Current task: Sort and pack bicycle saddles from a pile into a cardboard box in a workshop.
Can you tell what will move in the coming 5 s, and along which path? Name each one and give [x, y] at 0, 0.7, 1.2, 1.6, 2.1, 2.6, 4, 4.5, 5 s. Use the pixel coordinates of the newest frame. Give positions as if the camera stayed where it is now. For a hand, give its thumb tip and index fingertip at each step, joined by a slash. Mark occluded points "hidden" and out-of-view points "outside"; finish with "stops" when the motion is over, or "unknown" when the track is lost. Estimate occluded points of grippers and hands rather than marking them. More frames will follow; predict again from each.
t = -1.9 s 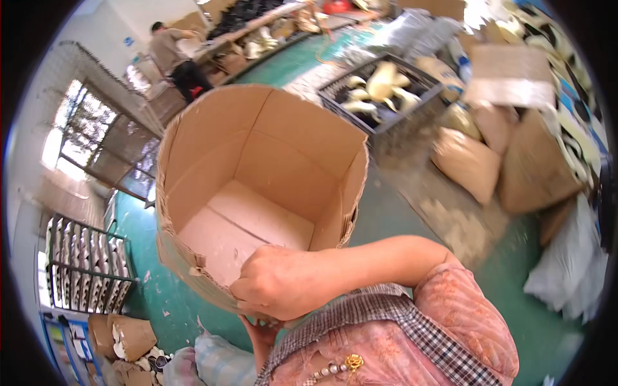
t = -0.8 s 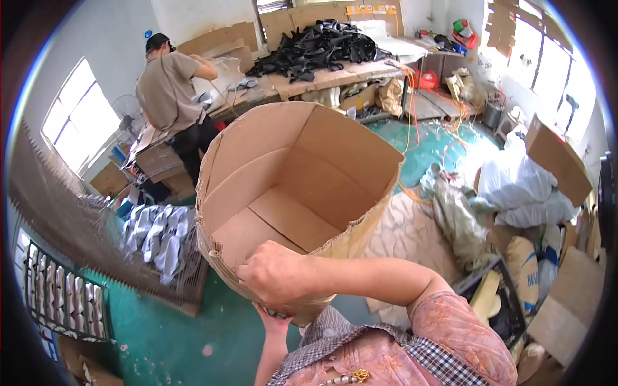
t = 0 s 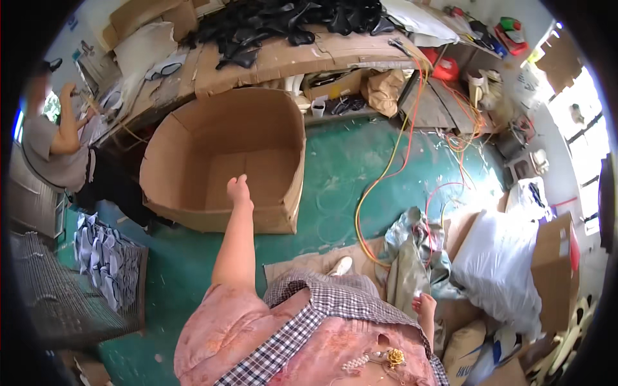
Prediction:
large open cardboard box: [227, 162] [271, 97] [296, 71] [322, 66] stops
black saddle shell: hidden [379, 29] [379, 29] [379, 29] [377, 39] [362, 50] [297, 58] hidden hidden
bunch of black saddle shells: hidden hidden hidden hidden hidden hidden [324, 15] [322, 19] [327, 27]
left hand: [245, 174]/[239, 175] [297, 109]/[285, 109] [326, 97]/[321, 99] [360, 87]/[354, 89] [339, 25]/[323, 21] [341, 28]/[327, 24] [296, 62]/[293, 66] [306, 2]/[291, 7] [317, 24]/[312, 24]
right hand: [422, 294]/[419, 293] [435, 151]/[433, 153] [375, 68]/[372, 69] [372, 47]/[369, 48] [380, 27]/[384, 31] [357, 43]/[357, 47] [338, 46]/[335, 48] [348, 21]/[345, 30] [337, 25]/[332, 27]

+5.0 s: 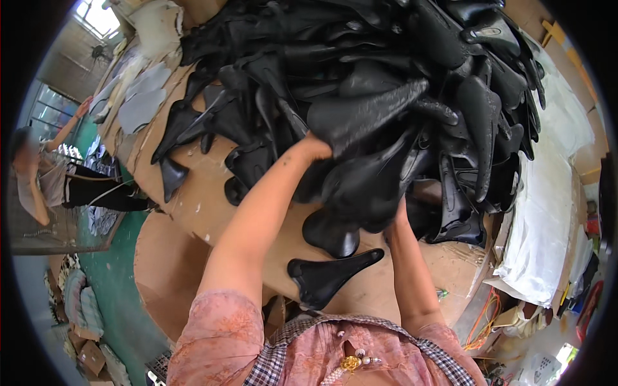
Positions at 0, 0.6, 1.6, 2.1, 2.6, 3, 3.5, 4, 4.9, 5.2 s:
bunch of black saddle shells: [365, 164] [191, 306] [214, 283] hidden hidden hidden hidden hidden hidden hidden
bunch of black saddle shells: [246, 125] [246, 125] [242, 202] [211, 285] hidden hidden hidden hidden hidden hidden
bunch of black saddle shells: hidden hidden [213, 114] [213, 114] [219, 122] [202, 145] [192, 259] hidden hidden hidden
black saddle shell: hidden hidden hidden hidden hidden hidden [176, 135] [166, 155] hidden hidden
stacked pair of black saddle shells: hidden hidden hidden [275, 228] [275, 228] [275, 228] [275, 228] [243, 241] hidden hidden
left hand: [345, 145]/[347, 128] [181, 311]/[176, 299] [202, 169]/[193, 155] [151, 231]/[145, 225] [181, 132]/[176, 136] [183, 167]/[185, 163] [137, 186]/[137, 188] [170, 172]/[169, 173] [249, 317]/[249, 312] [250, 304]/[250, 299]
right hand: [385, 177]/[380, 167] [224, 320]/[209, 300] [258, 141]/[269, 140] [242, 124]/[253, 124] [259, 87]/[272, 87] [216, 142]/[229, 127] [292, 165]/[304, 150] [235, 220]/[238, 191] [332, 283]/[335, 283] [335, 271]/[336, 271]

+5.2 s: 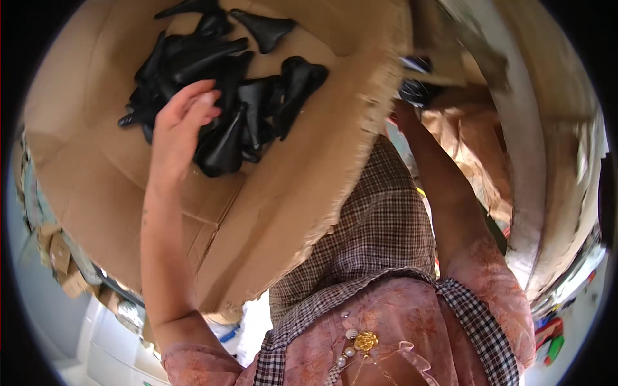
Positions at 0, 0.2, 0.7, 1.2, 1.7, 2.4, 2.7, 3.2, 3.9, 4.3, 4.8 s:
large open cardboard box: [212, 135] [212, 135] [200, 99] [167, 89] hidden hidden hidden hidden hidden hidden hidden
left hand: [217, 86]/[223, 76] [243, 116]/[252, 59] [263, 140]/[270, 74] [165, 126]/[183, 107] [310, 240]/[294, 172] unknown
right hand: [397, 97]/[397, 98] [388, 66]/[384, 65] [435, 62]/[430, 64] [346, 24]/[341, 11] [490, 242]/[474, 216] unknown

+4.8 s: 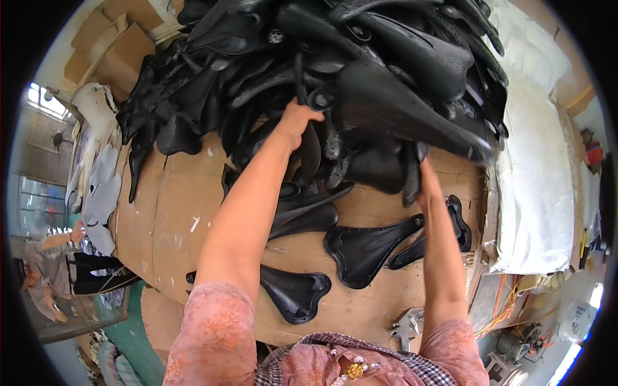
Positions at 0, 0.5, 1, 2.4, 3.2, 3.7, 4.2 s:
bunch of black saddle shells: [372, 130] [248, 275] [193, 354] hidden hidden hidden hidden
bunch of black saddle shells: hidden hidden [167, 143] [196, 201] hidden hidden hidden
bunch of black saddle shells: hidden hidden hidden hidden [218, 81] [255, 90] [254, 85]
left hand: [320, 115]/[319, 99] [237, 248]/[239, 197] [172, 358]/[165, 345] [196, 226]/[198, 214] [138, 161]/[147, 149] [211, 44]/[241, 45] [218, 61]/[226, 63]
right hand: [417, 150]/[410, 150] [268, 265]/[279, 239] [215, 374]/[198, 357] [201, 191]/[196, 177] [267, 86]/[282, 84] [288, 34]/[296, 45] [292, 55]/[298, 55]

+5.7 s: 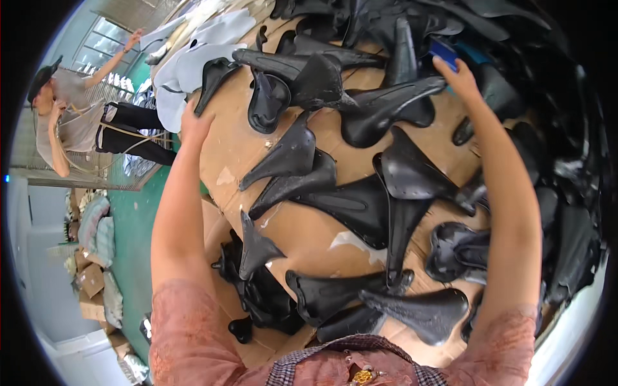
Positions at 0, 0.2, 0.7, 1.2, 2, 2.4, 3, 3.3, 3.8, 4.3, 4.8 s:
bunch of black saddle shells: [323, 82] [307, 94] [330, 108] [330, 106] [328, 117] [253, 206] [247, 286] hidden hidden hidden hidden
bunch of black saddle shells: hidden hidden hidden hidden hidden [304, 64] [320, 70] [308, 75] [301, 115] [260, 271] [289, 305]
light grey saddle cover: hidden hidden hidden hidden [215, 78] [215, 78] [215, 78] [215, 78] [215, 78] [215, 78] [286, 152]
left hand: [198, 124]/[179, 112] [204, 101]/[192, 87] [211, 88]/[206, 87] [212, 91]/[203, 86] [260, 127]/[259, 123] [208, 238]/[209, 236] [209, 129]/[188, 104] [261, 75]/[243, 51] [259, 128]/[239, 94] [225, 272]/[221, 244] [244, 323]/[250, 306]
right hand: [420, 63]/[439, 64] [396, 46]/[413, 47] [395, 50]/[409, 50] [418, 77]/[415, 69] [378, 146]/[386, 144] [304, 206]/[302, 190] [360, 69]/[381, 53] [356, 53]/[374, 51] [334, 104]/[337, 88] [300, 279]/[298, 262] [270, 119]/[278, 112]

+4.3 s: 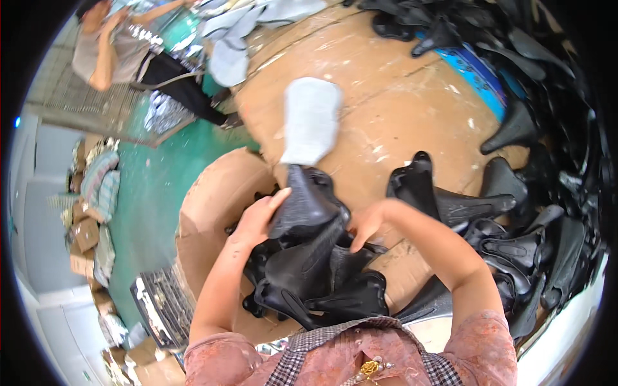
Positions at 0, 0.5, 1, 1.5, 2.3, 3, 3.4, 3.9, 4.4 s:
bunch of black saddle shells: [309, 227] [330, 265] [273, 253] hidden hidden hidden hidden hidden hidden
light grey saddle cover: [311, 118] [343, 128] [293, 7] [290, 41] hidden hidden hidden hidden hidden
black saddle shell: [348, 297] [348, 297] [348, 297] [325, 333] [253, 280] hidden hidden hidden hidden
black saddle shell: [413, 185] [413, 185] [413, 185] [440, 187] hidden hidden hidden hidden hidden
black saddle shell: hidden [427, 302] [427, 302] [427, 302] [440, 286] hidden hidden hidden hidden
large bunch of black saddle shells: hidden hidden hidden hidden hidden [582, 225] [578, 217] [565, 227] [528, 222]
left hand: [281, 219]/[289, 188] [287, 274]/[305, 255] [246, 313]/[221, 297] [341, 317]/[338, 289] [232, 273]/[238, 271] [288, 192]/[281, 179] [573, 139]/[555, 131] [569, 158]/[566, 160] [506, 201]/[505, 200]
right hand: [354, 238]/[351, 223] [354, 88]/[360, 84] outside [453, 163]/[458, 161] [478, 278]/[494, 273] [513, 305]/[517, 299] unknown

